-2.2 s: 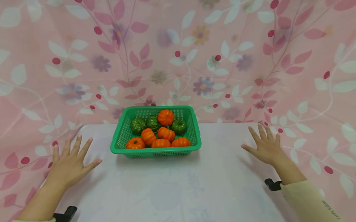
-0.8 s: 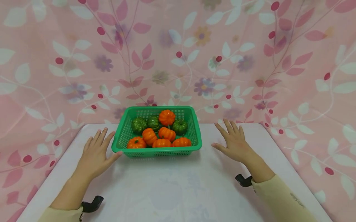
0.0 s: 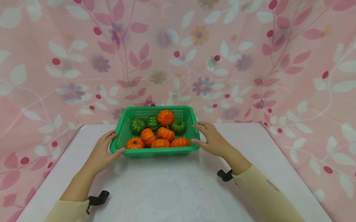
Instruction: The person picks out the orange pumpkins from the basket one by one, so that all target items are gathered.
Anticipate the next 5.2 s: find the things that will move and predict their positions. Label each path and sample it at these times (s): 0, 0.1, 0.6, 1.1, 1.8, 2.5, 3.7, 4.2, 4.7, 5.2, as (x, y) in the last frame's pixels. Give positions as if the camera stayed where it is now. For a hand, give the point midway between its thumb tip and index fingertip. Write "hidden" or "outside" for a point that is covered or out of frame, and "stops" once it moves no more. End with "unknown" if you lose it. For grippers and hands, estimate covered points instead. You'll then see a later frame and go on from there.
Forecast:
small orange pumpkin: (180, 143) (180, 143) (180, 143) (180, 143) (178, 143) (178, 143) (205, 125) (210, 127) (210, 123) (211, 124)
right hand: (191, 134) (189, 134) (179, 134) (174, 140) (176, 144) (176, 144) (204, 126) (210, 129) (210, 125) (211, 126)

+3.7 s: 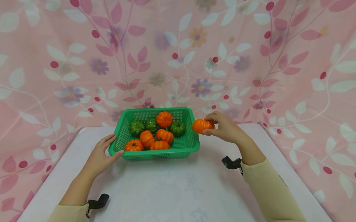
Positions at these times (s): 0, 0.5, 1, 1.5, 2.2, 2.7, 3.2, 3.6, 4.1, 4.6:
small orange pumpkin: (203, 126) (209, 129) (209, 125) (210, 125) (210, 129) stops
right hand: (203, 128) (208, 130) (209, 126) (210, 127) (210, 126) (210, 126) (211, 124) (202, 123) (179, 128) (168, 131)

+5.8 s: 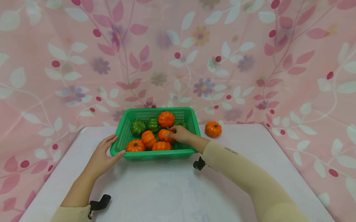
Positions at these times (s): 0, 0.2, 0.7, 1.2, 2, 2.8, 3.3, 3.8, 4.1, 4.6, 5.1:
small orange pumpkin: (166, 136) (168, 135) (175, 129) (197, 123) (231, 127) (232, 128) stops
right hand: (166, 132) (167, 131) (175, 126) (197, 122) (231, 127) (232, 127) (232, 130) (231, 130) (232, 130) (231, 126) (219, 125)

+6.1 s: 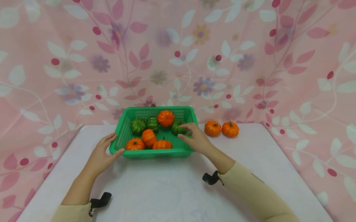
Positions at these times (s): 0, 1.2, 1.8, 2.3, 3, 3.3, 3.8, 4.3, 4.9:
small orange pumpkin: (162, 146) (160, 145) (161, 145) (164, 142) (184, 130) (203, 126) (229, 124) (246, 123) (248, 126)
right hand: (177, 132) (160, 141) (160, 142) (163, 138) (185, 125) (204, 122) (231, 121) (246, 120) (249, 126)

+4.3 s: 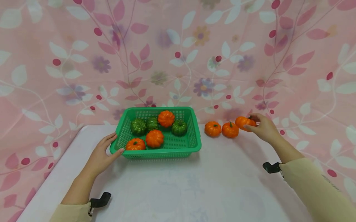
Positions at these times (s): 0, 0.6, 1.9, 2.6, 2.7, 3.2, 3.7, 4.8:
right hand: (246, 121) (249, 126) (249, 129) (243, 125) (240, 125) (221, 123) (198, 123) (158, 128)

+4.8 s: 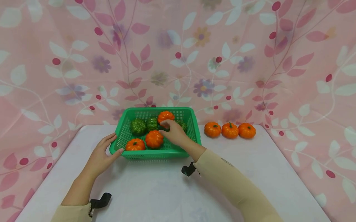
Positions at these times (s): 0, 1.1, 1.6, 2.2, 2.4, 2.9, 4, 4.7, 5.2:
small orange pumpkin: (154, 139) (154, 140) (155, 138) (160, 132) (163, 130) (175, 129) (215, 133) (225, 138) (227, 140)
right hand: (158, 128) (154, 134) (154, 132) (159, 127) (163, 126) (177, 124) (217, 130) (225, 135) (226, 137)

